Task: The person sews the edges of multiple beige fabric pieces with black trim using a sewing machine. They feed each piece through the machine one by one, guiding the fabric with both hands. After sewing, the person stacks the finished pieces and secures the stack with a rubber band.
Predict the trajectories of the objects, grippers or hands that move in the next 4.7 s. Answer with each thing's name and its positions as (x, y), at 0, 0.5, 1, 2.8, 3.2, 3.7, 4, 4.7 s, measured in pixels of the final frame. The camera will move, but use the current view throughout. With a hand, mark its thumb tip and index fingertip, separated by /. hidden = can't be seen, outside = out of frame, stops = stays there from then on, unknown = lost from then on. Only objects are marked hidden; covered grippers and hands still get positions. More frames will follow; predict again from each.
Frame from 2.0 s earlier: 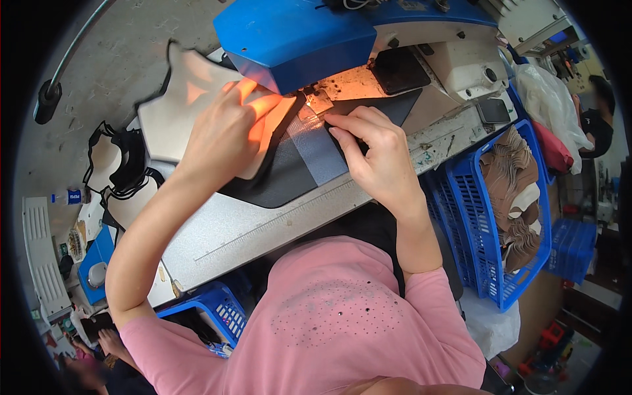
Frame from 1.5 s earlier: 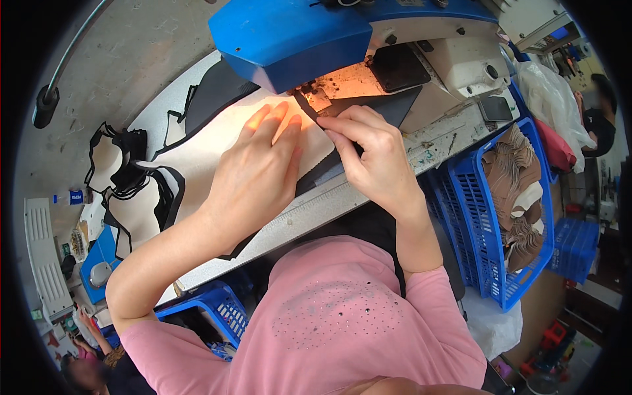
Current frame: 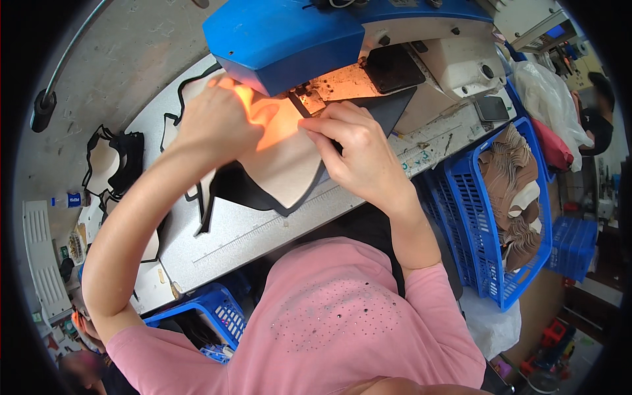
beige fabric piece with black trim: (252, 143) (216, 97) (131, 229) (127, 220) stops
beige fabric piece with black trim: (170, 133) (170, 133) (170, 133) (286, 210) (281, 198) (262, 157) (231, 112) (219, 157)
left hand: (262, 109)/(254, 93) (213, 77)/(201, 66) (133, 224)/(140, 199) (294, 163)/(290, 129) (293, 149)/(291, 128) (286, 152)/(274, 121) (270, 135)/(270, 107) (274, 143)/(273, 120)
right hand: (314, 134)/(307, 126) (307, 128)/(296, 117) (316, 128)/(304, 117) (313, 132)/(300, 110) (324, 132)/(319, 116) (323, 128)/(314, 110) (318, 128)/(310, 111) (324, 138)/(317, 123)

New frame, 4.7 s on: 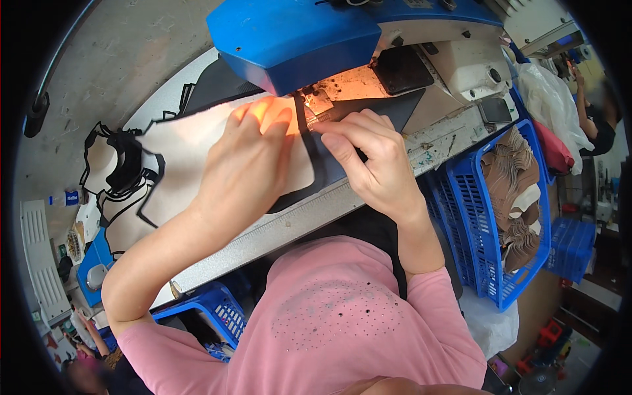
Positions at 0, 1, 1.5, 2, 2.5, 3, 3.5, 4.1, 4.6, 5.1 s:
beige fabric piece with black trim: (222, 158) (241, 182) (277, 166) (230, 113) (109, 199) (128, 233) stops
beige fabric piece with black trim: (170, 137) (170, 137) (170, 137) (170, 137) (170, 137) (178, 141) (180, 117) (293, 202) (291, 193) (262, 157)
left hand: (279, 142)/(278, 119) (263, 129)/(275, 104) (282, 128)/(268, 100) (232, 66)/(217, 61) (121, 184)/(125, 148) (222, 169)/(215, 156) (222, 181)/(225, 166) (312, 195)/(291, 150) (303, 174)/(292, 131) (302, 152)/(283, 115)
right hand: (330, 139)/(323, 124) (334, 136)/(325, 123) (327, 140)/(321, 132) (315, 130)/(303, 117) (325, 130)/(313, 118) (326, 128)/(314, 117) (306, 138)/(296, 111) (322, 144)/(310, 121) (318, 122)/(307, 103) (332, 129)/(325, 113)

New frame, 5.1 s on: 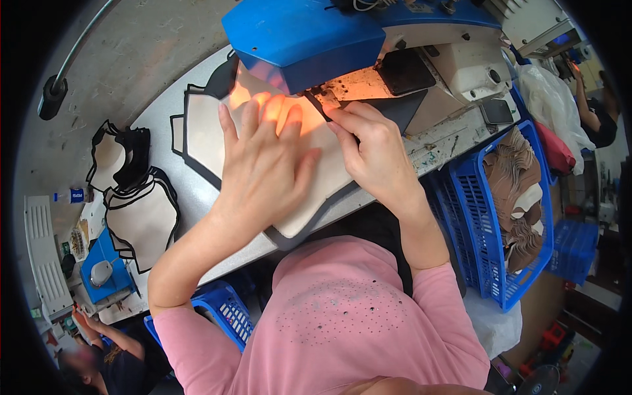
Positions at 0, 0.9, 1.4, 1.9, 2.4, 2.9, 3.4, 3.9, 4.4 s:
beige fabric piece with black trim: (272, 153) (233, 148) (234, 144) (251, 172) (284, 163) (242, 109) (107, 193) (136, 222) (136, 222)
beige fabric piece with black trim: (178, 134) (178, 134) (178, 134) (178, 134) (178, 134) (178, 134) (178, 134) (191, 131) (184, 125)
left hand: (310, 149)/(293, 113) (282, 136)/(286, 111) (272, 129)/(291, 106) (257, 127)/(284, 105) (286, 124)/(278, 93) (243, 69)/(229, 61) (120, 197)/(130, 163) (252, 156)/(242, 134) (199, 147)/(202, 147)
right hand: (340, 128)/(333, 113) (342, 133)/(335, 123) (339, 127)/(328, 113) (343, 131)/(335, 116) (340, 132)/(330, 120) (319, 121)/(308, 109) (329, 124)/(316, 111) (331, 123)/(318, 110) (325, 124)/(317, 111)

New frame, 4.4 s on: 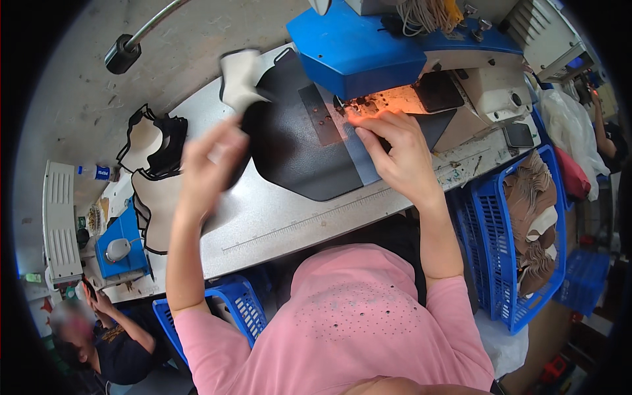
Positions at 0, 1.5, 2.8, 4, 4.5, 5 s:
beige fabric piece with black trim: (232, 118) (321, 174) (274, 154) (301, 185) (311, 159) (278, 110)
left hand: (242, 141)/(243, 143) (344, 160)/(338, 136) (323, 141)/(329, 121) (329, 143)/(331, 121) (328, 132)/(325, 106) (301, 78)/(306, 78)
right hand: (361, 133)/(354, 120) (372, 131)/(367, 120) (370, 139)/(365, 130) (367, 144)/(364, 132) (365, 137)/(359, 133) (355, 133)/(345, 119)

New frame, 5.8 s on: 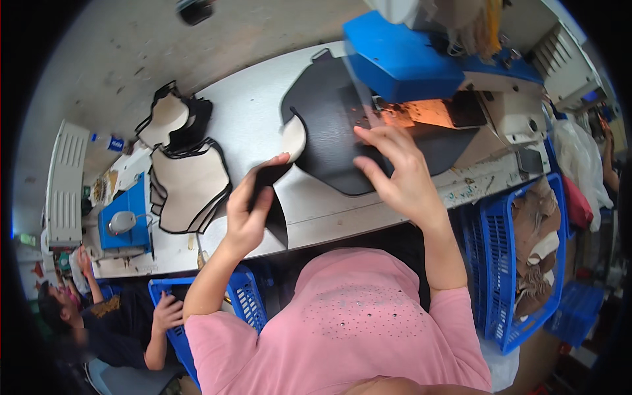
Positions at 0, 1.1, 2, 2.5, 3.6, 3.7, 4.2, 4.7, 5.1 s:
beige fabric piece with black trim: (276, 178) (156, 186) (205, 186) (205, 180) (260, 223) (261, 220) (266, 211) (263, 209) (266, 201)
stack of beige black-trimmed pieces: (188, 188) (188, 188) (203, 189) (206, 183) (256, 220) (258, 216) (263, 208) (260, 205) (263, 195)
left hand: (266, 195)/(274, 172) (179, 211)/(159, 192) (187, 190)/(177, 185) (190, 185)/(177, 195) (219, 233)/(192, 232) (235, 228)/(208, 221) (239, 204)/(207, 197) (234, 220)/(227, 209) (248, 207)/(234, 200)
right hand: (359, 162)/(359, 130) (260, 171)/(251, 147) (232, 171)/(236, 147) (234, 190)/(241, 162) (258, 209)/(269, 170) (258, 214)/(265, 172) (264, 203)/(279, 163) (266, 194)/(286, 153) (273, 188)/(284, 156)

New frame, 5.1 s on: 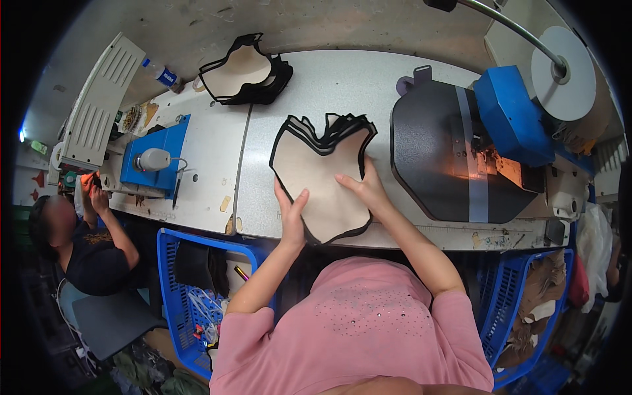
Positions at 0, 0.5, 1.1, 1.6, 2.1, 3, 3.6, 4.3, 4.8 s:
beige fabric piece with black trim: (324, 188) (341, 183) (343, 190) hidden hidden (280, 198) (291, 196) stops
stack of beige black-trimmed pieces: (324, 181) (341, 177) (343, 184) (323, 265) (332, 278) (276, 187) (291, 188) stops
stack of beige black-trimmed pieces: (245, 72) (244, 72) (249, 92) (266, 173) (262, 189) (262, 189) (288, 195) stops
left hand: (307, 189)/(287, 175) (233, 82)/(250, 98) (256, 107)/(263, 104) (282, 191)/(296, 189) (271, 167)/(276, 153) (209, 138)/(225, 127) (253, 166)/(255, 155) (213, 167)/(210, 143) unknown
right hand: (336, 177)/(353, 150) (353, 178)/(368, 157) (357, 181)/(361, 174) (357, 228)/(342, 203) (369, 205)/(358, 172) (292, 176)/(307, 150) (307, 171)/(318, 152) (346, 180)/(358, 160) (414, 246)/(409, 213)

